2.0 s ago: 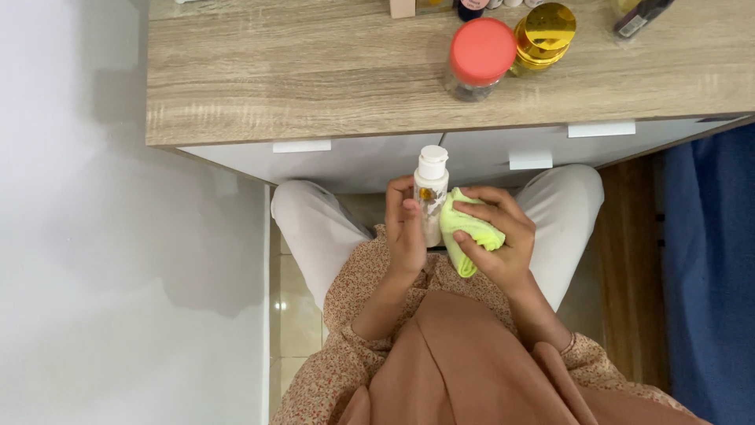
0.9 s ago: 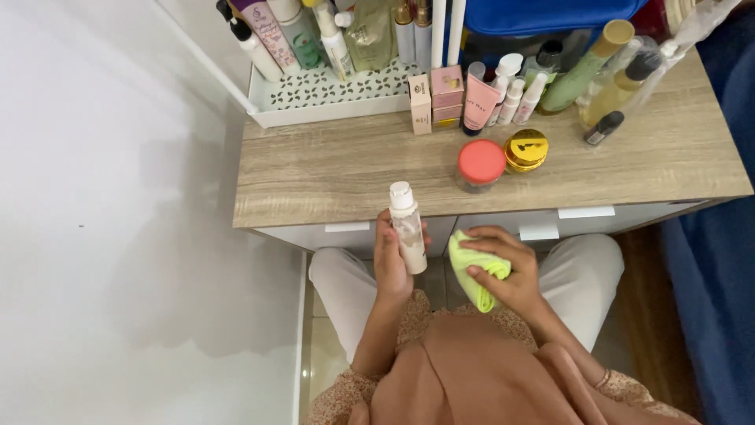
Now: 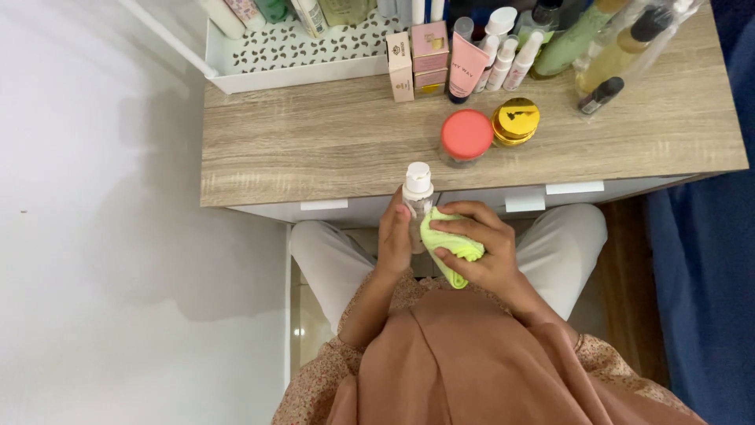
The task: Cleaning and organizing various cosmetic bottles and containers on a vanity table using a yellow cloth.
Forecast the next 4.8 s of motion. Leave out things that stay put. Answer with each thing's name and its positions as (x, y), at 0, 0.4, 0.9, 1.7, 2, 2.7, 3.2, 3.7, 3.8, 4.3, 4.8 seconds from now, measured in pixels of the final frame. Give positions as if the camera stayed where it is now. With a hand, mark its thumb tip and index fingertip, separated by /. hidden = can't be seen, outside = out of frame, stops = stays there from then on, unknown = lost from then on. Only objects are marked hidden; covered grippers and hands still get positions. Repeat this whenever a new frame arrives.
small white lotion bottle with white cap: (418, 205) (382, 200) (366, 196) (377, 207) (415, 226) (420, 224) (429, 228) (424, 233) (426, 239) (405, 239) (256, 6)
yellow cloth: (448, 244) (431, 261) (434, 247) (455, 249) (478, 241) (485, 234) (476, 235) (472, 238) (474, 237) (460, 227) (413, 189)
left hand: (397, 205)/(420, 183) (353, 192)/(395, 178) (338, 202)/(364, 168) (363, 215)/(375, 183) (419, 239)/(417, 205) (426, 238)/(423, 205) (440, 243)/(425, 220) (431, 248)/(428, 222) (435, 250)/(429, 227) (397, 230)/(422, 228) (271, 8)/outside
right hand: (435, 250)/(436, 223) (422, 272)/(413, 245) (424, 257)/(428, 225) (448, 246)/(446, 223) (475, 240)/(468, 213) (477, 226)/(473, 204) (464, 240)/(468, 214) (459, 244)/(461, 219) (459, 243)/(463, 216) (451, 235)/(451, 209) (404, 200)/(403, 179)

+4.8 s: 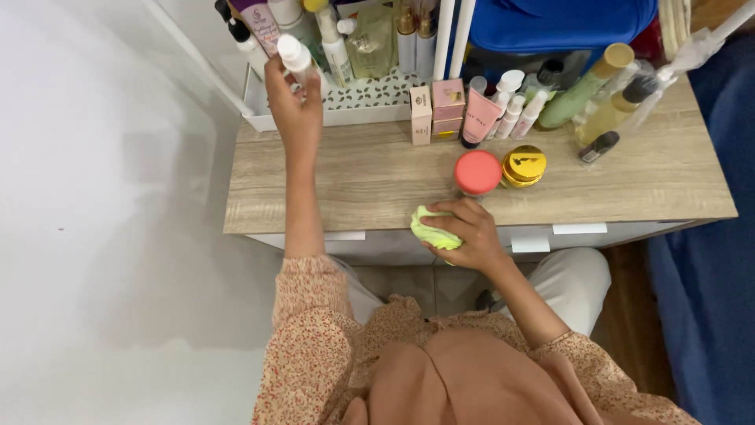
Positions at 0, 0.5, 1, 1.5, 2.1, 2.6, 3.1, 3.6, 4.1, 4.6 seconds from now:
small white lotion bottle with white cap: (303, 66) (318, 55) (313, 52) (313, 52) (329, 68) stops
yellow cloth: (434, 230) (438, 228) (435, 227) (435, 226) (446, 230) (540, 266) (553, 265) (561, 280) (496, 277) (451, 284)
green bottle with gold cap: (582, 90) (582, 90) (582, 90) (582, 90) (582, 90) (582, 90) (618, 85) (529, 208) (429, 226) (414, 225)
left hand: (316, 68)/(286, 48) (323, 65)/(303, 49) (337, 73)/(298, 50) (337, 73)/(299, 51) (395, 82)/(364, 54) (606, 108)/(654, 47) (615, 116)/(635, 88) (501, 183)/(476, 152) (413, 240)/(410, 194) (400, 245)/(400, 201)
right hand: (425, 240)/(425, 220) (430, 240)/(429, 218) (427, 237)/(427, 215) (427, 236)/(427, 215) (435, 240)/(438, 215) (523, 268)/(540, 249) (543, 263)/(558, 245) (577, 279)/(576, 248) (494, 270)/(498, 249) (433, 294)/(438, 272)

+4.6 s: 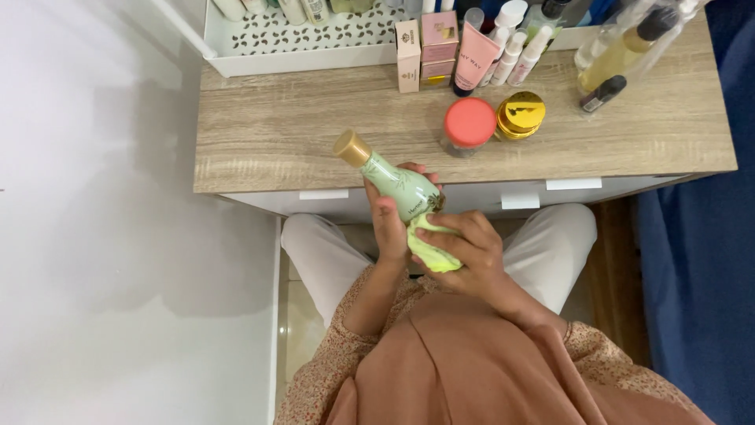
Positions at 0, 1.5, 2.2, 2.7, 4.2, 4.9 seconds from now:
yellow cloth: (433, 244) (462, 222) (491, 202) (512, 203) (433, 253) (427, 256)
green bottle with gold cap: (396, 183) (429, 193) (452, 209) (440, 212) (392, 192) (399, 195)
left hand: (380, 203)/(381, 157) (403, 209)/(421, 165) (436, 221)/(446, 180) (451, 224)/(441, 199) (368, 202)/(384, 170) (374, 209)/(394, 175)
right hand: (414, 254)/(420, 232) (448, 220)/(454, 195) (475, 199)/(492, 174) (504, 199)/(513, 167) (422, 265)/(419, 240) (413, 270)/(412, 246)

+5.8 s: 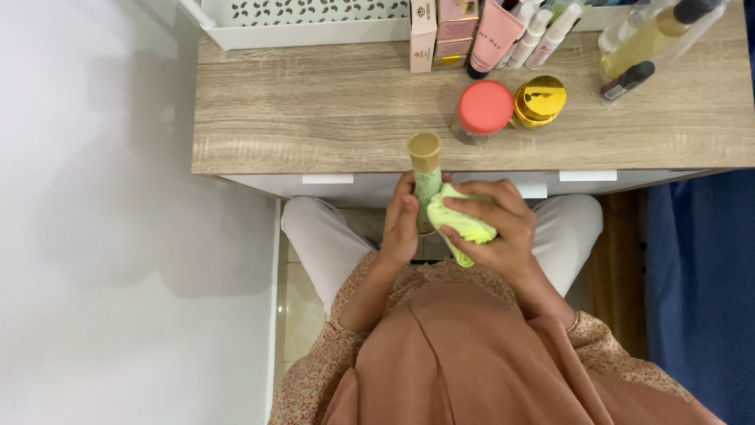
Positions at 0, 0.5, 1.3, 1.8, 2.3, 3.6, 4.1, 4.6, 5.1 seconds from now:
yellow cloth: (459, 221) (482, 209) (465, 219) (454, 239) (443, 240) (486, 226) (430, 184) (410, 174) (412, 173)
green bottle with gold cap: (427, 187) (447, 198) (432, 183) (394, 178) (364, 187) (413, 215) (355, 172) outside outside
left hand: (406, 197)/(430, 176) (430, 204)/(451, 185) (426, 199)/(431, 178) (375, 186)/(392, 164) (347, 195)/(363, 165) (419, 224)/(419, 192) (362, 184)/(356, 156) outside outside
right hand: (443, 226)/(451, 198) (465, 209)/(481, 182) (449, 221)/(449, 191) (443, 242)/(436, 215) (419, 259)/(432, 230) (472, 223)/(465, 197) (419, 189)/(417, 163) (399, 175)/(400, 155) (403, 179)/(404, 155)

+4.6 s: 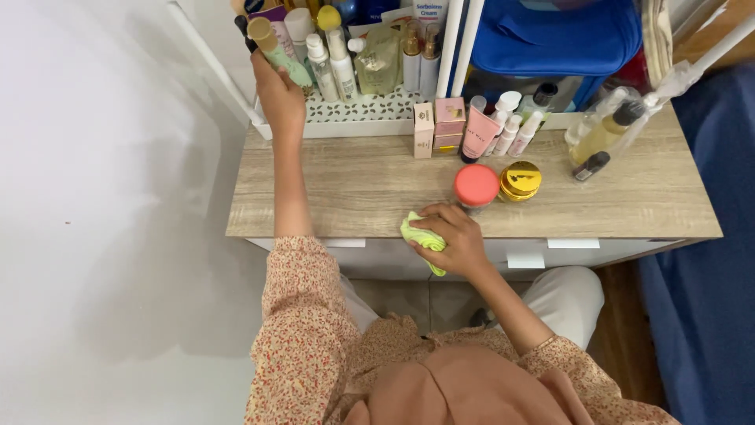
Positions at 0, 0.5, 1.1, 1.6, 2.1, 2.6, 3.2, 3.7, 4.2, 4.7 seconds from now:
yellow cloth: (423, 240) (426, 239) (424, 236) (424, 237) (457, 253) (565, 213) (567, 216) (529, 282) (484, 287) (464, 304)
green bottle with gold cap: (283, 59) (295, 61) (294, 59) (293, 57) (351, 86) stops
clear bottle with green label and black cap: (536, 104) (536, 104) (536, 104) (536, 104) (536, 104) (536, 104) (595, 105) (472, 226) (431, 242) (430, 245)
left hand: (278, 65)/(264, 39) (297, 77)/(276, 53) (316, 94)/(310, 86) (321, 93)/(310, 85) (457, 182)/(449, 163) (565, 102)/(579, 68) (611, 118)/(621, 91) (455, 193)/(456, 176) (427, 238)/(391, 198) (415, 253)/(416, 212)
right hand: (413, 241)/(415, 223) (417, 244)/(418, 223) (415, 243)/(416, 222) (414, 244)/(417, 224) (450, 263)/(450, 241) (556, 224)/(564, 202) (555, 223)/(567, 204) (511, 285)/(533, 264) (472, 288)/(494, 255) (451, 316)/(451, 291)

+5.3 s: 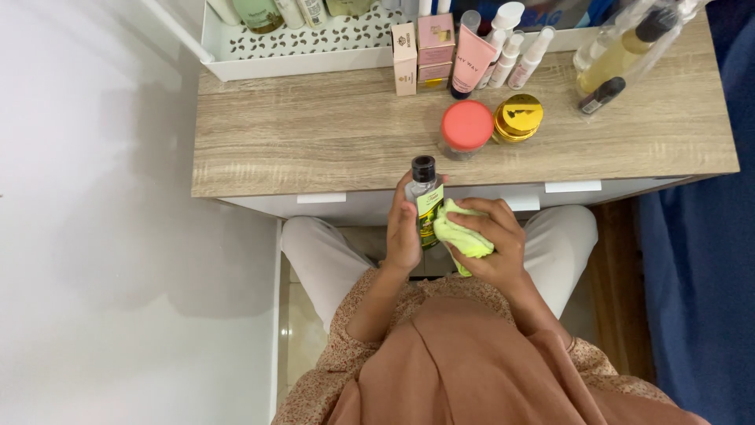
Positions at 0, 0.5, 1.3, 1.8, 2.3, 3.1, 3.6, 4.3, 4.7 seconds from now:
yellow cloth: (461, 234) (472, 222) (504, 210) (462, 241) (462, 271) (452, 233) (465, 223) (495, 211) (471, 227)
clear bottle with green label and black cap: (425, 203) (436, 210) (434, 206) (421, 202) (398, 208) (409, 200) (431, 209) (442, 219) (432, 217)
left hand: (403, 203)/(423, 167) (421, 209)/(436, 175) (434, 209)/(431, 189) (412, 203)/(420, 181) (374, 212)/(404, 173) (401, 214)/(411, 172) (430, 220)/(436, 189) (438, 224)/(441, 195) (422, 214)/(431, 190)
right hand: (448, 241)/(453, 212) (459, 231)/(463, 202) (493, 214)/(500, 181) (456, 249)/(447, 219) (460, 283)/(442, 255) (445, 244)/(443, 214) (452, 230)/(457, 199) (483, 214)/(491, 183) (460, 234)/(461, 202)

